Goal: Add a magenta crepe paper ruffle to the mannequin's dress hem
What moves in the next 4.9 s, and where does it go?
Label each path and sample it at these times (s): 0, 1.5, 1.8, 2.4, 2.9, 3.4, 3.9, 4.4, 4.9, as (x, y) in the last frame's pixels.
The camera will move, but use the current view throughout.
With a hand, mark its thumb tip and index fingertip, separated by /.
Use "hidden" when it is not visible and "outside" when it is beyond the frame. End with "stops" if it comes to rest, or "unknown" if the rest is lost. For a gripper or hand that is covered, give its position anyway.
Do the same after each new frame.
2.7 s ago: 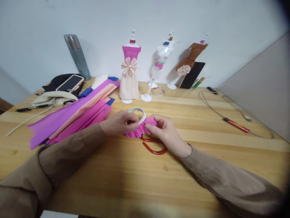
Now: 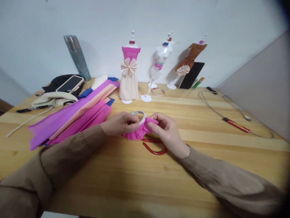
magenta crepe paper ruffle: (140, 131) (138, 129) (136, 133) (135, 134) (135, 135) (134, 134) (135, 135) (135, 138) (137, 135)
left hand: (141, 126)/(129, 127) (140, 123)/(129, 128) (139, 126)/(128, 131) (139, 129)/(128, 131) (140, 129)/(129, 132) (140, 129)/(128, 129) (140, 129)/(128, 129) (138, 133)/(128, 132) (139, 130)/(127, 130)
right hand: (147, 122)/(151, 127) (147, 127)/(148, 129) (147, 124)/(150, 130) (145, 128)/(147, 131) (144, 128)/(147, 132) (143, 128)/(145, 132) (142, 128)/(148, 132) (140, 130)/(154, 131) (143, 125)/(147, 128)

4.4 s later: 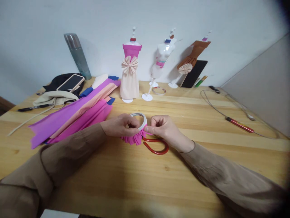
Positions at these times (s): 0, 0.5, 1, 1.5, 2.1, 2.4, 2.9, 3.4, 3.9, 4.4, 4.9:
magenta crepe paper ruffle: (136, 137) (138, 134) (137, 134) (137, 135) (137, 134) (139, 134) (141, 133) (140, 128) (141, 129) (137, 124) (137, 124)
white tape roll: (138, 122) (139, 120) (139, 120) (139, 119) (139, 119) (139, 120) (140, 119) (138, 115) (139, 115) (136, 110) (136, 111)
left hand: (139, 132)/(128, 132) (140, 129)/(128, 129) (140, 128)/(130, 130) (140, 128)/(129, 130) (139, 127)/(130, 130) (139, 129)/(130, 131) (141, 127)/(129, 129) (138, 123)/(129, 126) (139, 124)/(130, 127) (138, 118)/(129, 123) (137, 116)/(128, 122)
right hand: (141, 129)/(155, 131) (144, 125)/(148, 127) (146, 124)/(148, 127) (146, 125)/(148, 129) (144, 124)/(149, 127) (144, 125)/(149, 128) (148, 121)/(152, 128) (149, 116)/(150, 123) (148, 114)/(145, 125) (151, 114)/(145, 123) (145, 119)/(144, 125)

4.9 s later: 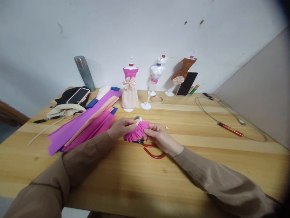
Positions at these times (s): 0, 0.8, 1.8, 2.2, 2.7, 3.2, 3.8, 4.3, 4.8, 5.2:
magenta crepe paper ruffle: (138, 132) (138, 131) (139, 132) (139, 133) (139, 133) (139, 130) (140, 132) (141, 130) (143, 118) (141, 118)
left hand: (138, 126)/(131, 131) (137, 125)/(128, 128) (138, 128)/(129, 130) (138, 128)/(130, 132) (139, 129)/(131, 133) (139, 125)/(131, 130) (138, 129)/(130, 133) (139, 126)/(130, 131) (140, 114)/(141, 118) (139, 116)/(138, 111)
right hand: (144, 129)/(144, 133) (146, 128)/(148, 134) (144, 130)/(147, 132) (143, 130)/(146, 133) (143, 131)/(144, 132) (146, 128)/(144, 132) (146, 124)/(146, 127) (153, 117)/(150, 124) (149, 121)/(149, 127) (153, 120)/(150, 123)

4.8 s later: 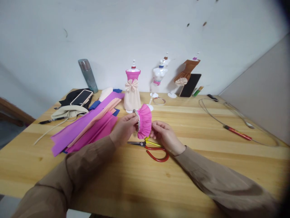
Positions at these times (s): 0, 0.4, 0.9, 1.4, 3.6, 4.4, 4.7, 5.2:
magenta crepe paper ruffle: (145, 121) (144, 120) (142, 118) (139, 116) (144, 119) stops
white tape roll: (136, 120) (135, 120) (132, 122) (130, 119) (134, 121) stops
red and yellow handled scissors: (151, 148) (151, 148) (151, 148) (150, 148) (157, 133) stops
left hand: (143, 117)/(144, 120) (141, 119)/(141, 113) (136, 118)/(131, 118) (133, 112)/(128, 116) (138, 115)/(137, 117) (139, 117)/(133, 122) stops
right hand: (151, 124)/(152, 129) (155, 123)/(153, 125) (151, 127)/(151, 127) (158, 149)/(148, 145) (150, 133)/(150, 137) (148, 134)/(147, 134) (147, 134)/(151, 138) (148, 133)/(148, 137)

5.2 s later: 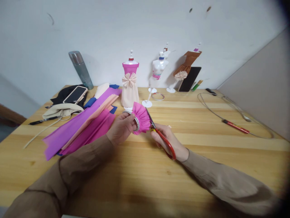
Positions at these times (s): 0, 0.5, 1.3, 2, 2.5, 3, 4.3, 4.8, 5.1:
white tape roll: (132, 121) (130, 120) (130, 119) (130, 119) (130, 119) (130, 119) (126, 116) stops
right hand: (148, 132)/(148, 135) (147, 132)/(147, 136) (149, 134)/(147, 134) (147, 133)/(148, 133) (148, 133)/(147, 132) (148, 133)/(148, 135) (150, 133)/(142, 132) stops

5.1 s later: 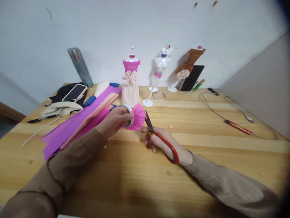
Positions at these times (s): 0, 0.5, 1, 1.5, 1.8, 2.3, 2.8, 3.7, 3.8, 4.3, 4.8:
magenta crepe paper ruffle: (139, 117) (144, 121) (143, 122) (143, 122) (142, 122) (141, 122) (142, 125) (143, 127) (143, 127) (142, 127) (133, 110)
white tape roll: (126, 115) (130, 118) (130, 118) (129, 118) (128, 118) (128, 118) (129, 119) (130, 121) (130, 121) (129, 120) (121, 109)
left hand: (139, 115)/(132, 119) (144, 121)/(136, 124) (144, 122)/(137, 125) (142, 122)/(135, 124) (142, 122)/(136, 123) (140, 122)/(133, 122) (142, 124)/(140, 124) (143, 128)/(135, 126) (143, 128)/(135, 127) (142, 126)/(136, 127) (131, 106)/(124, 113)
right hand: (150, 136)/(142, 133) (151, 134)/(148, 140) (151, 134)/(155, 145) (151, 134)/(145, 137) (151, 134)/(142, 135) (149, 133)/(144, 138) (151, 135)/(149, 144) (152, 134)/(152, 144) (152, 133)/(152, 144) (153, 134)/(145, 137) (145, 137)/(145, 133)

